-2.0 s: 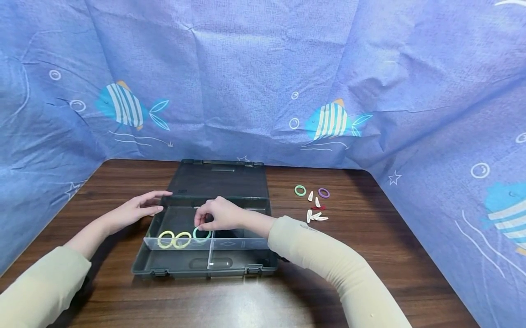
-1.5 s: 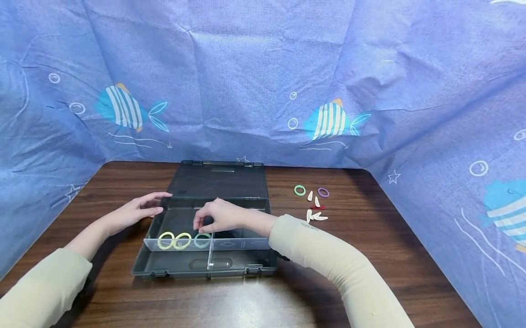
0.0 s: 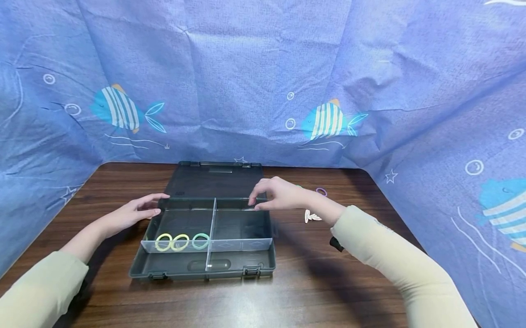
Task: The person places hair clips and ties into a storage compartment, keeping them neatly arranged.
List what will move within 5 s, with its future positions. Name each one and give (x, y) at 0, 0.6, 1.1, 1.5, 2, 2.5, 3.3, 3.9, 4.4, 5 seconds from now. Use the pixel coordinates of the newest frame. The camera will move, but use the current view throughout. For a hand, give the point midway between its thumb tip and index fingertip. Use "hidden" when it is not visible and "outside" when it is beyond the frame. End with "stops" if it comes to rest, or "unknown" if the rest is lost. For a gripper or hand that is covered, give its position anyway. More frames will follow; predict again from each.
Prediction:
right hand: (252, 208) (278, 189) (288, 181) (292, 178) (294, 180) (299, 184) (297, 189) stops

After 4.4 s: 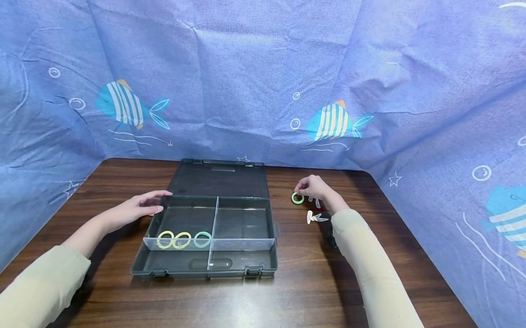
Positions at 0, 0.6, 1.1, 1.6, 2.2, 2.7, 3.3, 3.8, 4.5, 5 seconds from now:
green hair tie: (298, 198) (298, 194) (291, 192) (283, 187) (272, 178) (251, 173) (217, 174) (192, 181) (175, 202) (167, 217)
right hand: (298, 193) (297, 190) (291, 187) (285, 182) (274, 171) (252, 164) (215, 165) (188, 174) (170, 194) (164, 209)

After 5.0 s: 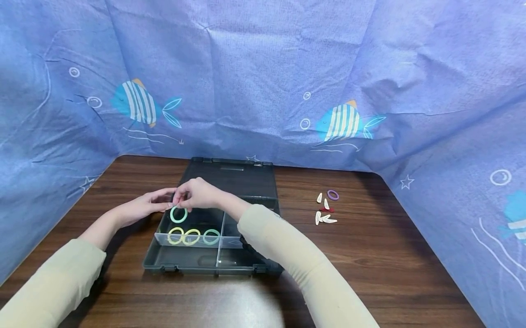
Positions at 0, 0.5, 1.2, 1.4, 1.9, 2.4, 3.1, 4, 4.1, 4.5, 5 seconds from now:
right hand: (175, 206) (179, 212) (180, 213) (180, 214) (184, 218) (198, 218) (223, 212) (272, 189) (279, 186) (306, 172) (333, 167)

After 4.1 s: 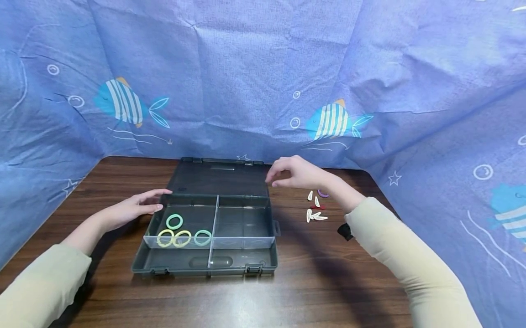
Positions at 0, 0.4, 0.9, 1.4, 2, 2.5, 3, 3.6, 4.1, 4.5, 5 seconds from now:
right hand: (270, 185) (297, 171) (322, 165) (330, 173) (329, 185) (327, 191) (327, 194) (329, 195) (329, 194) (327, 191) (323, 186)

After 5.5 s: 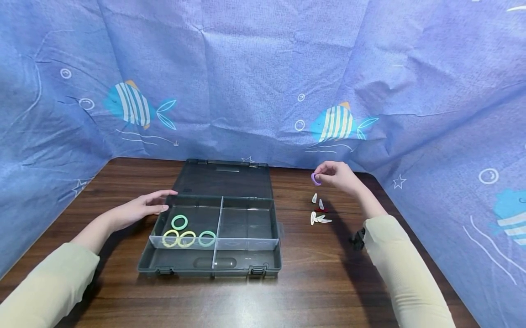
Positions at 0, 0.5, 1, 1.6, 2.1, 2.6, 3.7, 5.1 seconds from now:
purple hair tie: (316, 179) (310, 168) (297, 162) (272, 157) (246, 162) (222, 172) (195, 217) (193, 225)
right hand: (317, 177) (312, 165) (300, 158) (274, 151) (245, 156) (220, 168) (189, 212) (187, 221)

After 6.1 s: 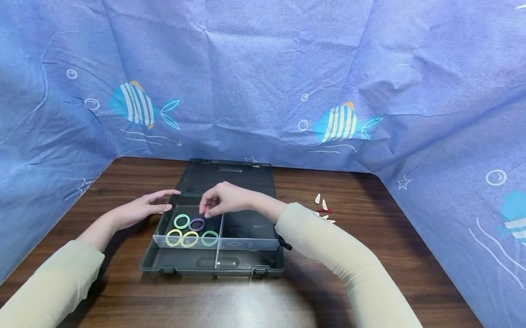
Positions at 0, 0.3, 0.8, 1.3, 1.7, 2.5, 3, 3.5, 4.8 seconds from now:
right hand: (202, 217) (212, 215) (239, 202) (274, 191) (297, 190) (320, 203) (317, 212) (315, 217) (316, 217)

